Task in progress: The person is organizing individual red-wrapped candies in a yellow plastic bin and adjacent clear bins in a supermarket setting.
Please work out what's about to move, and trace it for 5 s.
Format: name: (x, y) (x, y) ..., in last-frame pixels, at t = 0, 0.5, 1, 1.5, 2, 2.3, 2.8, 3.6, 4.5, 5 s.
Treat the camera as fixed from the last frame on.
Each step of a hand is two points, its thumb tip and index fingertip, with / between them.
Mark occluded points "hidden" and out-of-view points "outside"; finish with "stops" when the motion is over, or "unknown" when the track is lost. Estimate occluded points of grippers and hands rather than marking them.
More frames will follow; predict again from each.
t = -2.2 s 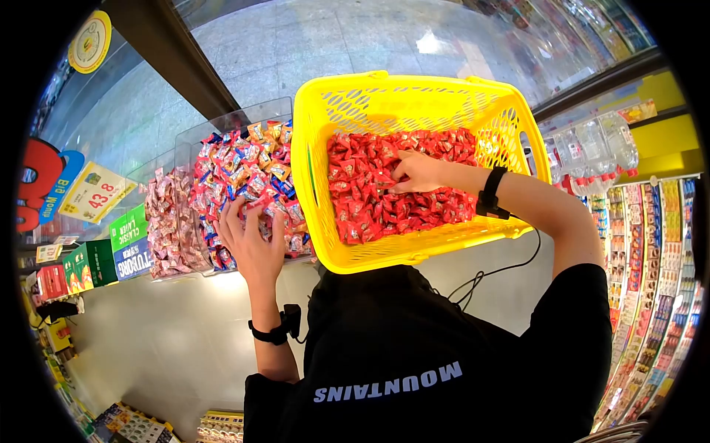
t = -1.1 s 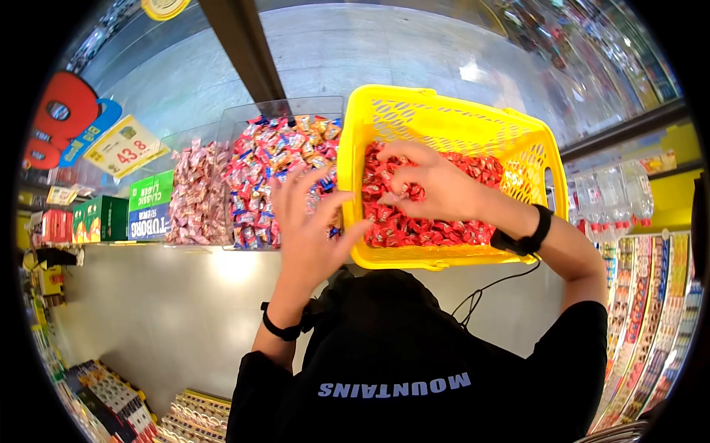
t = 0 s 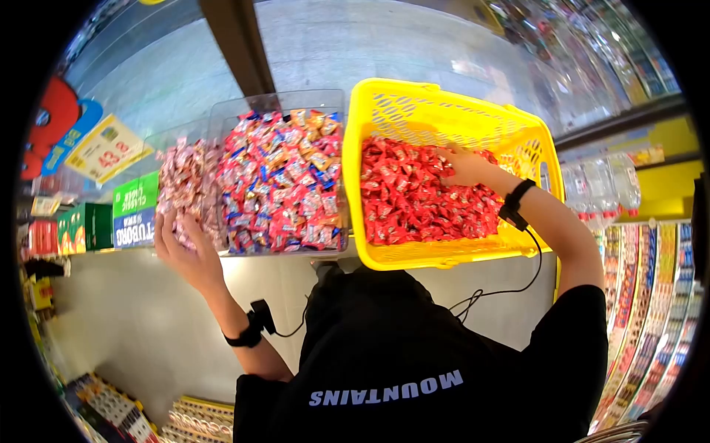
left hand: (188, 217)/(173, 211) (329, 201)/(311, 175) (326, 200)/(309, 178) (325, 199)/(308, 176) (325, 200)/(309, 177) (323, 202)/(312, 178) (422, 300)/(443, 245) (331, 181)/(340, 150) (452, 184)/(453, 161) (475, 168)/(495, 134)
right hand: (446, 183)/(433, 149) (454, 220)/(428, 214) (467, 191)/(467, 179) (438, 188)/(426, 174) (440, 180)/(439, 176) (436, 179)/(428, 170) (425, 282)/(408, 283) (521, 231)/(523, 218) (531, 225)/(538, 212) (530, 224)/(534, 211)

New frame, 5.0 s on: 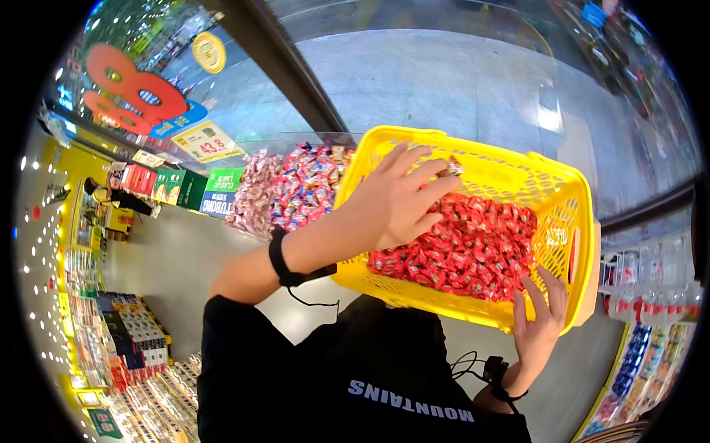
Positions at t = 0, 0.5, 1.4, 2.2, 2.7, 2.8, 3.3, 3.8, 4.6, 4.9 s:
left hand: (434, 216)/(457, 181) (251, 200)/(247, 184) (332, 231)/(338, 189) (499, 294)/(522, 274) (464, 257)/(481, 242) (463, 260)/(477, 241) (436, 258)/(447, 239) (454, 246)/(445, 200) (406, 234)/(419, 194) (373, 232)/(375, 199)
right hand: (521, 296)/(528, 281) (445, 264)/(453, 255) (451, 288)/(460, 275) (551, 299)/(562, 282) (551, 294)/(564, 276) (551, 294)/(564, 275) (549, 293)/(561, 276) (551, 290)/(560, 274) (536, 296)/(540, 271) (485, 263)/(471, 231)

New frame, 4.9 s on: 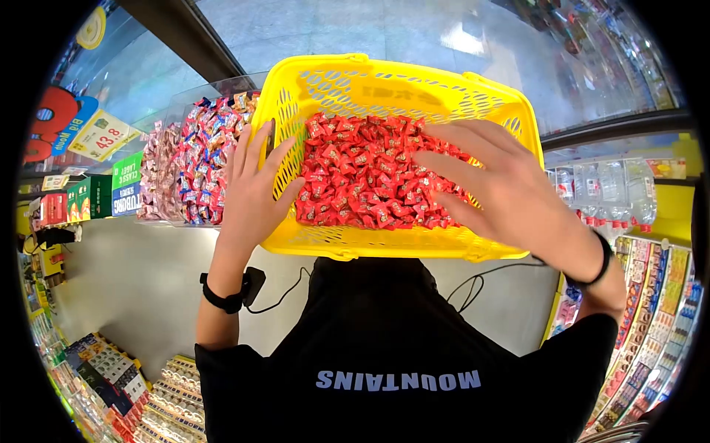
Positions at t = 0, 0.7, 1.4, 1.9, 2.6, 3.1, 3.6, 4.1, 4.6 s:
left hand: (297, 181)/(293, 141) (292, 179)/(292, 141) (282, 178)/(294, 143) (279, 175)/(295, 142) (280, 176)/(295, 144) (284, 174)/(296, 142) (282, 175)/(296, 141) (278, 174)/(287, 137) (279, 179)/(277, 167)
right hand: (447, 194)/(428, 159) (394, 209)/(366, 194) (356, 218)/(336, 209) (369, 217)/(344, 189) (363, 233)/(342, 212) (328, 163)/(315, 129) (334, 162)/(316, 139) (335, 167)/(312, 143) (356, 207)/(294, 184)

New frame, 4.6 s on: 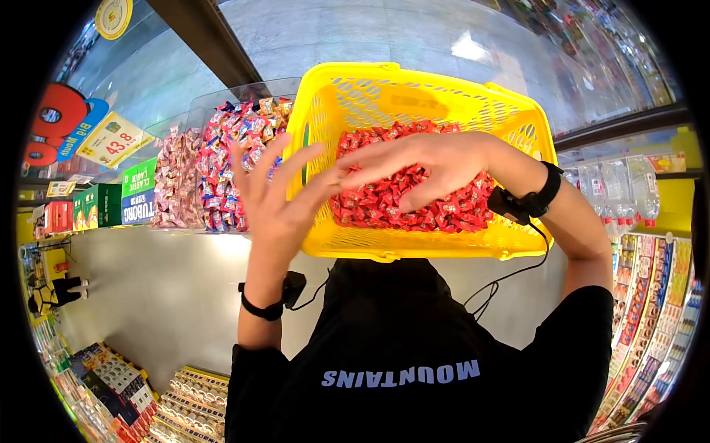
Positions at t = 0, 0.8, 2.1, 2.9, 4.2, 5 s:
left hand: (325, 182)/(327, 169) (325, 175)/(329, 142) (317, 176)/(332, 146) (313, 172)/(327, 142) (316, 176)/(328, 142) (321, 178)/(329, 142)
right hand: (403, 209)/(344, 187) (391, 202)/(363, 180) (469, 209)/(408, 189) (458, 183)/(426, 139) (460, 178)/(447, 159) (464, 165)/(450, 138)

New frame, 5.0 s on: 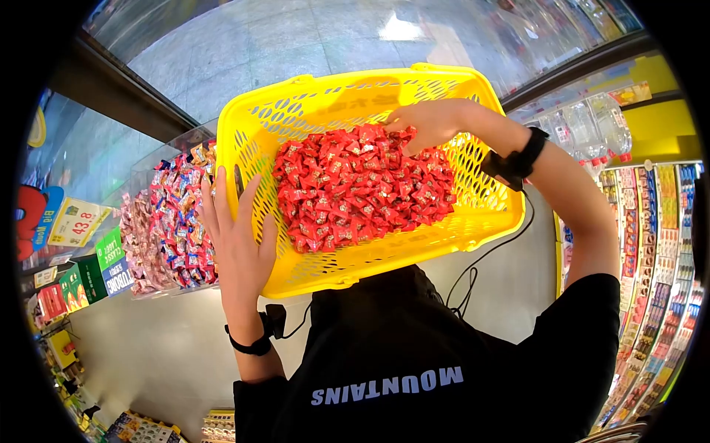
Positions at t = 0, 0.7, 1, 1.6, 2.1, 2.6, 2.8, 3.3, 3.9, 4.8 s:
small pale pink wrapped candy: hidden (355, 245) (215, 263) hidden hidden hidden hidden hidden hidden hidden
left hand: (261, 219)/(256, 182) (340, 249)/(345, 248) (216, 267)/(206, 273) (135, 273)/(131, 274) (135, 263)/(119, 246) (166, 199)/(178, 113) (449, 95)/(518, 63) (458, 181)/(452, 161) (385, 206)/(398, 171) (427, 214)/(431, 182)
right hand: (408, 159)/(389, 132) (420, 276)/(398, 250) (420, 244)/(412, 217) (377, 223)/(378, 187) (357, 224)/(360, 201) (477, 219)/(491, 199) (510, 200)/(520, 181) (498, 195)/(504, 172) (499, 193)/(502, 166) (499, 192)/(503, 165)

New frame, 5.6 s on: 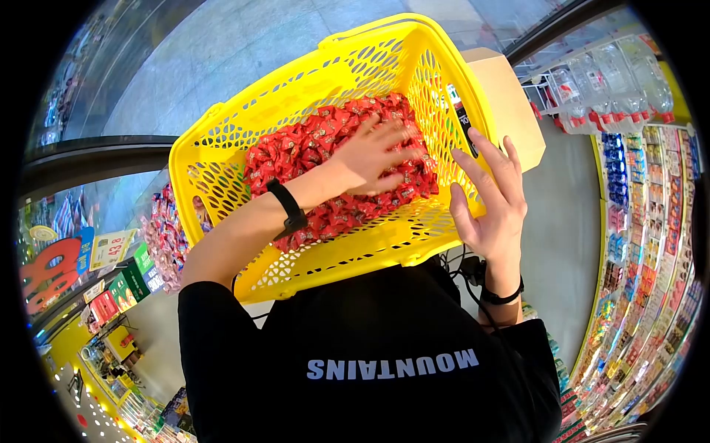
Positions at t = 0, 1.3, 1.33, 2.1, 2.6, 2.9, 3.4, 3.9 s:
left hand: (398, 180)/(420, 153) (390, 173)/(395, 134) (388, 172)/(394, 132) (349, 205)/(359, 163) (362, 215)/(390, 183) (282, 207)/(320, 146) (306, 205)/(336, 150) (307, 186)/(307, 174)

